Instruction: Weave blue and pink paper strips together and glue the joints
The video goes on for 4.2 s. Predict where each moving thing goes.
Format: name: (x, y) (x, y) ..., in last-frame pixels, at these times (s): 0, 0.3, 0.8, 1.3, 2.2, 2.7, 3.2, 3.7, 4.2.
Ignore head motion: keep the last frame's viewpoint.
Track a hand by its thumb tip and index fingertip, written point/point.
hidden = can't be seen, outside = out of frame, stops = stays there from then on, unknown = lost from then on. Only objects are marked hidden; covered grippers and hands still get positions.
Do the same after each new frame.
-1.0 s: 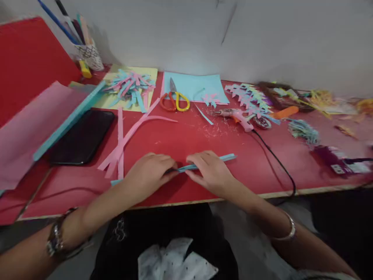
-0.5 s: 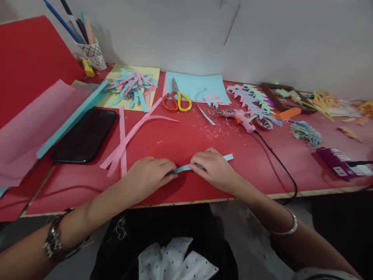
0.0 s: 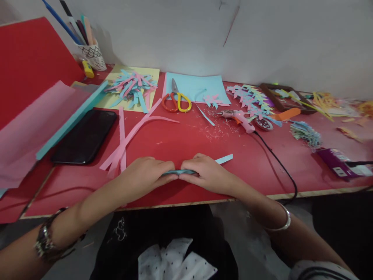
left hand: (174, 174)/(164, 176) (171, 179)/(161, 189) (175, 178)/(175, 174) (176, 174)/(175, 175) (177, 169)/(165, 176) (169, 165)/(158, 172) (165, 166)/(156, 172) (164, 165)/(156, 171) (165, 166)/(161, 169)
right hand: (176, 178)/(183, 179) (180, 176)/(187, 181) (183, 178)/(185, 172) (186, 175)/(186, 173) (185, 170)/(191, 176) (187, 168)/(194, 176) (212, 169)/(218, 176) (228, 164)/(234, 173) (219, 170)/(212, 161)

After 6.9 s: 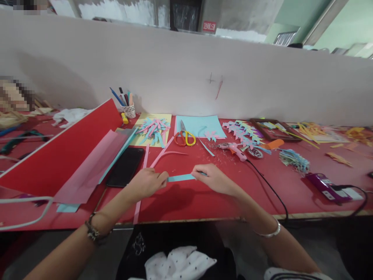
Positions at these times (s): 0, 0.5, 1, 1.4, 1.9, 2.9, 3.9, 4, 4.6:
long light blue paper strip: (181, 178) (187, 175) (183, 179) (183, 180) (188, 184) (182, 188) (180, 179) (180, 179) (178, 172)
left hand: (164, 175)/(161, 181) (145, 163)/(146, 163) (177, 182)/(173, 196) (177, 190)/(172, 188) (179, 184)/(169, 204) (167, 190)/(154, 209) (157, 177)/(153, 184) (146, 178)/(144, 185) (168, 171)/(170, 165)
right hand: (192, 172)/(199, 180) (196, 171)/(202, 178) (187, 179)/(187, 176) (189, 177)/(192, 186) (182, 182)/(183, 186) (200, 174)/(198, 170) (199, 174)/(204, 182) (207, 173)/(212, 181) (208, 173)/(208, 179)

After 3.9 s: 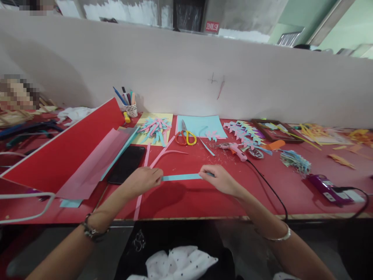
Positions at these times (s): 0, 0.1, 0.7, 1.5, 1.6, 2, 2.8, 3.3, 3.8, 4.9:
long light blue paper strip: (181, 177) (180, 177) (178, 170) (187, 184) (185, 185) (165, 178) (182, 184) (192, 157) (164, 163) (194, 157)
left hand: (157, 174)/(154, 182) (147, 176)/(145, 183) (169, 169)/(171, 163) (185, 183)/(172, 198) (182, 183)/(169, 198) (162, 177)/(147, 191) (175, 180)/(172, 187) (152, 169)/(152, 170) (159, 149)/(168, 158) (201, 170)/(197, 178)
right hand: (199, 173)/(204, 181) (207, 172)/(212, 180) (208, 172)/(208, 178) (196, 185)/(195, 189) (200, 186)/(200, 190) (224, 175)/(225, 181) (189, 184)/(194, 191) (216, 168)/(222, 177) (201, 176)/(208, 186) (200, 125)/(207, 132)

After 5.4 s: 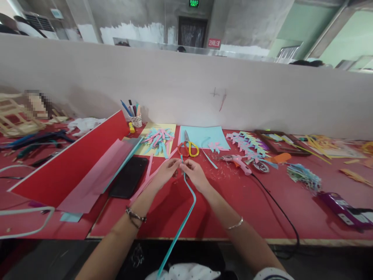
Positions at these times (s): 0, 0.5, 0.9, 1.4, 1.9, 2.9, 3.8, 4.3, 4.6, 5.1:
long light blue paper strip: (194, 202) (193, 200) (192, 204) (185, 206) (184, 207) (184, 209) (174, 202) (175, 197) (175, 195) (173, 188)
left hand: (184, 159)/(181, 165) (186, 161)/(184, 168) (185, 162)/(184, 169) (179, 160)/(177, 169) (178, 160)/(173, 169) (178, 162)/(173, 170) (178, 161)/(173, 168) (180, 164)/(177, 171) (179, 163)/(174, 170) (172, 159)/(173, 166)

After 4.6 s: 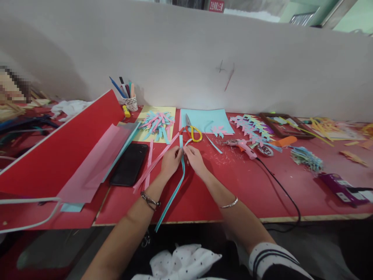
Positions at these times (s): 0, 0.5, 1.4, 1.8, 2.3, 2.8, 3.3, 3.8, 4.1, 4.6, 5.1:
long light blue paper strip: (180, 182) (178, 175) (180, 174) (179, 171) (183, 169) (179, 169) (180, 162) (178, 163) (181, 161) stops
left hand: (182, 150)/(178, 157) (175, 145)/(176, 152) (181, 151)/(180, 156) (179, 147)/(177, 154) (181, 149)/(177, 157) (183, 148)/(179, 156) (178, 146)/(177, 155) (181, 145)/(176, 157) (183, 146)/(179, 157) (179, 146)/(178, 156) (179, 146)/(176, 156)

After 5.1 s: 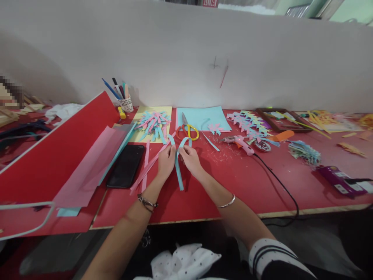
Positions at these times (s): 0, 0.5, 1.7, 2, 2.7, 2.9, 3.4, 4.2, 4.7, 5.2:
long light blue paper strip: (177, 158) (178, 158) (180, 155) (178, 153) (180, 151) (180, 149) (178, 152) (180, 152) (180, 145) (179, 142)
left hand: (175, 145)/(172, 156) (177, 146)/(175, 157) (179, 148)/(178, 157) (176, 146)/(175, 155) (177, 147)/(176, 156) (179, 148)/(177, 157) (173, 146)/(173, 156) (175, 146)/(175, 156) (179, 150)/(180, 156) (178, 149)/(180, 154)

